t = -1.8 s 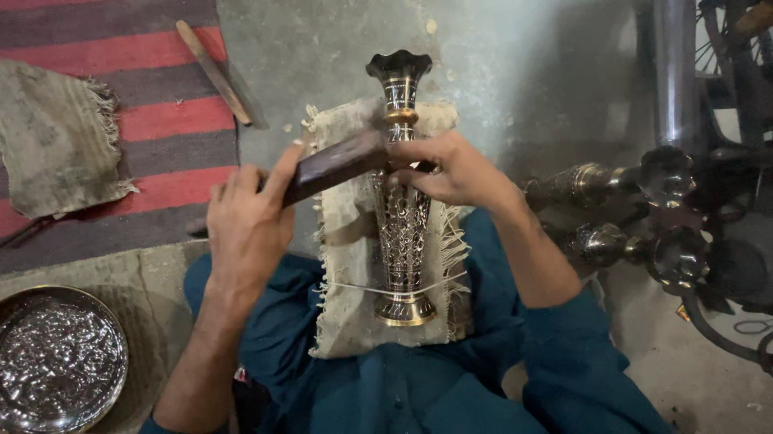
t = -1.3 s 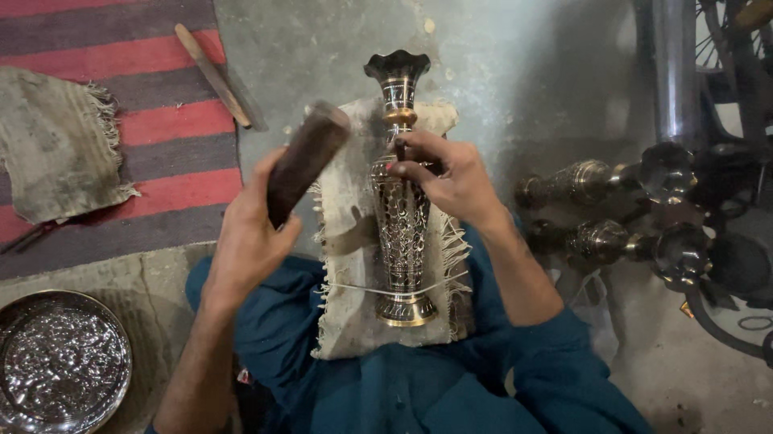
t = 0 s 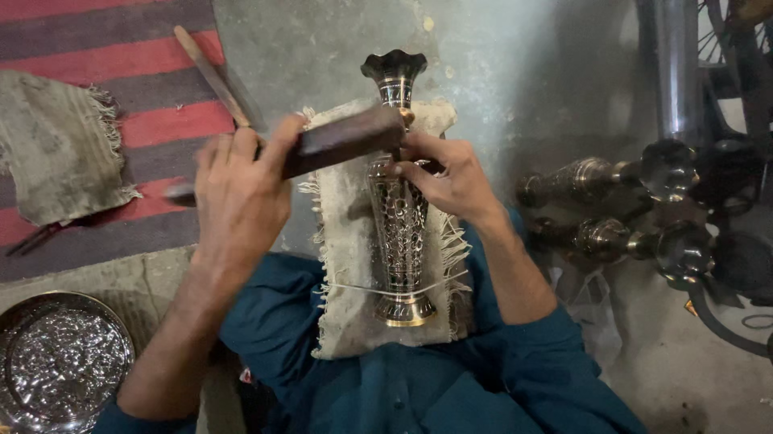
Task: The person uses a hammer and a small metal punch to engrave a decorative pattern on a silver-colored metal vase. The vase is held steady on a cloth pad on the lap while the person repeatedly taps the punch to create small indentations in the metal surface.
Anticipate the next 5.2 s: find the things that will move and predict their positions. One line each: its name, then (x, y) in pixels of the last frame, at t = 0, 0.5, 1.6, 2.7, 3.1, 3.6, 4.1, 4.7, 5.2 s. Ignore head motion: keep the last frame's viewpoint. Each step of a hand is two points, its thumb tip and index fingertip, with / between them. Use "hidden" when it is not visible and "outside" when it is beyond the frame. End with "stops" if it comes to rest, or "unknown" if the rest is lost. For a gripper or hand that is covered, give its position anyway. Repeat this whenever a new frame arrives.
dark wooden mallet stick: (290, 156) (291, 140) (304, 143) (306, 136) (290, 138) (279, 132) (302, 121) (295, 121) (283, 193)
small metal punch: (396, 157) (392, 156) (399, 158) (396, 156) (395, 159) (393, 159) (393, 158) (392, 159) (425, 165)
left hand: (279, 161)/(294, 114) (287, 173)/(276, 109) (285, 182)/(292, 112) (287, 174)/(302, 96) (275, 151)/(304, 101) (275, 128)/(300, 98) (289, 163)/(298, 90) (286, 154)/(308, 86) (322, 223)/(306, 187)
right hand: (400, 167)/(389, 143) (397, 165)/(387, 139) (397, 173)/(395, 146) (391, 171)/(395, 140) (391, 173)/(389, 148) (390, 173)/(387, 149) (390, 172)/(386, 151) (389, 172)/(383, 152) (418, 175)/(419, 156)

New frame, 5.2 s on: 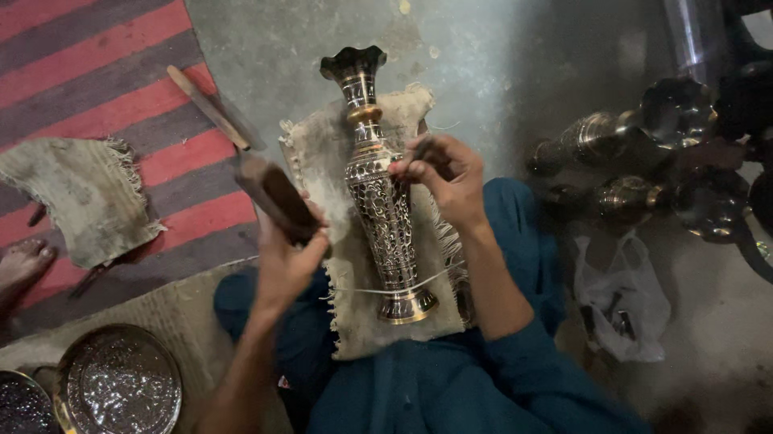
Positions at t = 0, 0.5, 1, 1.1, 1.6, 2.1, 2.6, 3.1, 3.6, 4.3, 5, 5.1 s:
dark wooden mallet stick: (284, 205) (301, 160) (267, 149) (237, 146) (260, 148) (283, 138) (301, 128) (256, 131) (280, 173) (315, 145) (296, 138) (301, 140)
small metal punch: (417, 153) (395, 159) (390, 163) (396, 157) (389, 164) (390, 159) (389, 159) (390, 161) (419, 159) (401, 167) (393, 164) (392, 167)
left hand: (326, 228)/(306, 195) (287, 205)/(284, 137) (265, 149)/(302, 101) (251, 141)/(289, 101) (271, 151)/(300, 101) (275, 157)/(295, 100) (267, 139)/(302, 97) (264, 125)/(307, 90) (305, 211)/(278, 157) (297, 183)/(312, 111) (279, 168)/(293, 110) (285, 176)/(298, 117)
right hand: (412, 164)/(409, 145) (393, 171)/(389, 151) (387, 177)/(384, 156) (390, 169)/(389, 148) (387, 171)/(385, 153) (385, 168)/(381, 147) (384, 168)/(379, 154) (386, 166)/(380, 148) (415, 164)/(411, 150) (396, 176)/(393, 158) (388, 172)/(387, 153) (386, 175)/(387, 152)

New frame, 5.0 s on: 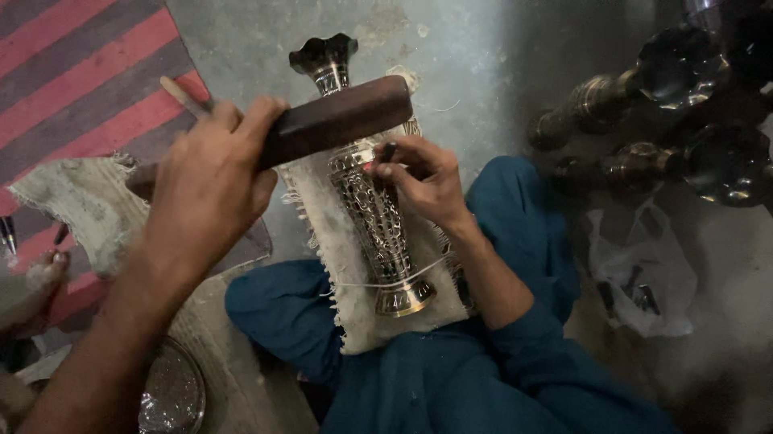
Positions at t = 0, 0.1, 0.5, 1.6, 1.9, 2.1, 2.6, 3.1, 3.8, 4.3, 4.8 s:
dark wooden mallet stick: (278, 137) (282, 140) (291, 137) (250, 143) (292, 124) (229, 145) (315, 269) (314, 285) stops
small metal punch: (385, 154) (384, 157) (384, 157) (384, 159) (385, 157) (387, 155) (476, 152) (486, 178) hidden hidden hidden
engraved metal vase with fluted rim: (368, 188) (368, 188) (368, 188) (368, 188) (368, 188) (368, 188) (368, 188) (372, 192) (380, 184) (379, 185) (388, 179)
left hand: (267, 170)/(273, 109) (273, 177)/(279, 116) (280, 173)/(286, 102) (254, 139)/(287, 102) (272, 162)/(289, 91) (235, 134)/(265, 94) (330, 290)/(329, 237) (452, 303)/(460, 277) (457, 284)/(462, 276) (458, 301)/(463, 293) (462, 292)/(467, 279)
right hand: (381, 162)/(377, 143) (379, 165)/(377, 142) (378, 167)/(374, 147) (377, 166)/(371, 151) (380, 167)/(372, 150) (384, 163)/(377, 146) (470, 144)/(466, 133) (478, 167)/(478, 155) (560, 197)/(565, 209) (529, 311)/(538, 331) (535, 335)/(540, 341)

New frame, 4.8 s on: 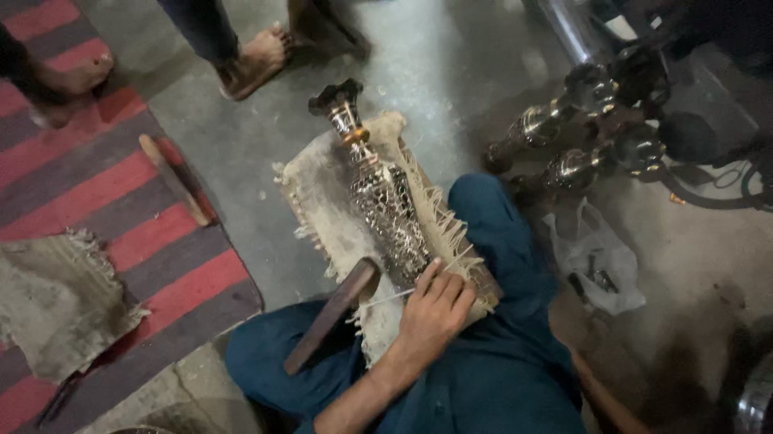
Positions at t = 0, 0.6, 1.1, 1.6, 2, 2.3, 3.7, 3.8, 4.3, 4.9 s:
dark wooden mallet stick: (331, 316) (331, 316) (331, 316) (331, 316) (331, 316) (331, 316) (278, 207) (291, 200) (292, 201) (297, 192)
small metal punch: hidden (508, 213) (418, 167) (401, 158) (405, 156) (395, 174) (374, 184) stops
left hand: (462, 300)/(465, 286) (455, 306)/(458, 297) (455, 303)/(460, 291) (469, 297)/(471, 282) (472, 287)/(470, 278) (417, 291)/(418, 276) (273, 241)/(268, 177) (287, 242)/(272, 168) (276, 215)/(286, 160) (277, 214)/(287, 167)
right hand: (524, 338)/(529, 344) (501, 217)/(497, 206) (415, 173)/(410, 155) (396, 169)/(389, 150) (402, 167)/(396, 153) (394, 185)/(384, 172) (379, 194)/(371, 177) (381, 194)/(368, 171) (376, 196)/(368, 181) (376, 193)/(366, 175)

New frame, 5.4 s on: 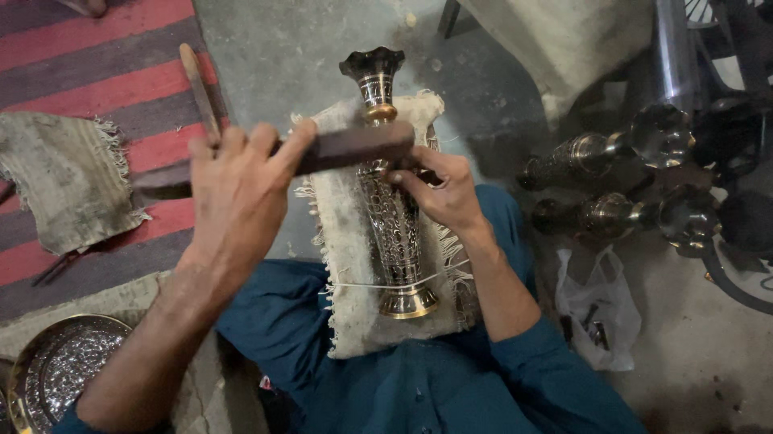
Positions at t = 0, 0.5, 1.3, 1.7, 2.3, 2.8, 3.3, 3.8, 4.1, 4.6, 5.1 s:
dark wooden mallet stick: (278, 160) (290, 152) (290, 200) (298, 158) (266, 140) (272, 141) (299, 130) (271, 128) (307, 114) (285, 111) (309, 171)
small metal punch: (394, 166) (394, 163) (414, 148) (411, 149) (412, 155) (412, 148) (413, 145) (409, 147) stops
left hand: (280, 164)/(308, 120) (281, 158)/(310, 106) (334, 217)/(314, 192) (302, 201)/(282, 138) (291, 136)/(337, 94) (286, 140)/(331, 85) (284, 127)/(328, 83) (284, 122)/(328, 83) (281, 114)/(325, 75) (284, 119)/(324, 65) (299, 213)/(291, 147)
right hand: (394, 175)/(389, 161) (399, 174)/(393, 150) (408, 157)/(408, 140) (404, 158)/(408, 140) (404, 155)/(411, 133) (405, 154)/(411, 132) (405, 154)/(410, 132) (404, 155)/(405, 133) (402, 156)/(403, 134) (399, 153)/(398, 136) (401, 160)/(395, 136)

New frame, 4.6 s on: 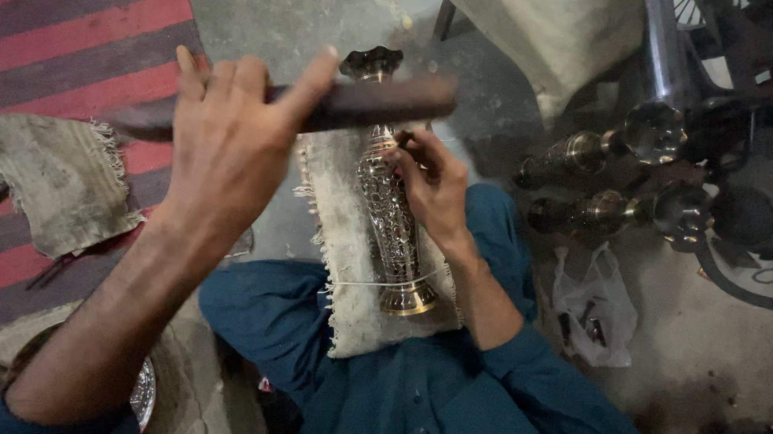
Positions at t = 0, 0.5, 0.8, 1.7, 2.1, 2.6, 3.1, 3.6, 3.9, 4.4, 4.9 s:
dark wooden mallet stick: (285, 110) (310, 170) (302, 172) (293, 158) (281, 155) (303, 139) (269, 146) (285, 139) (272, 136) (277, 201) (279, 233)
small metal punch: (401, 142) (401, 146) (397, 148) (396, 148) (395, 152) (394, 152) (391, 151) (392, 143) (386, 148) (401, 139) (375, 152)
left hand: (283, 118)/(323, 64) (298, 212)/(290, 146) (300, 217)/(285, 156) (273, 171)/(304, 120) (280, 165)/(302, 121) (280, 162)/(299, 111) (270, 149)/(294, 105) (273, 161)/(291, 96) (264, 141)/(281, 92) (288, 230)/(270, 186) (327, 243)/(303, 219)
right hand: (397, 153)/(396, 135) (399, 159)/(393, 136) (397, 159)/(392, 134) (394, 162)/(389, 137) (398, 162)/(390, 140) (395, 164)/(386, 139) (393, 164)/(382, 138) (390, 159)/(385, 133) (385, 160)/(377, 131) (402, 146)/(394, 126) (381, 168)/(369, 145)

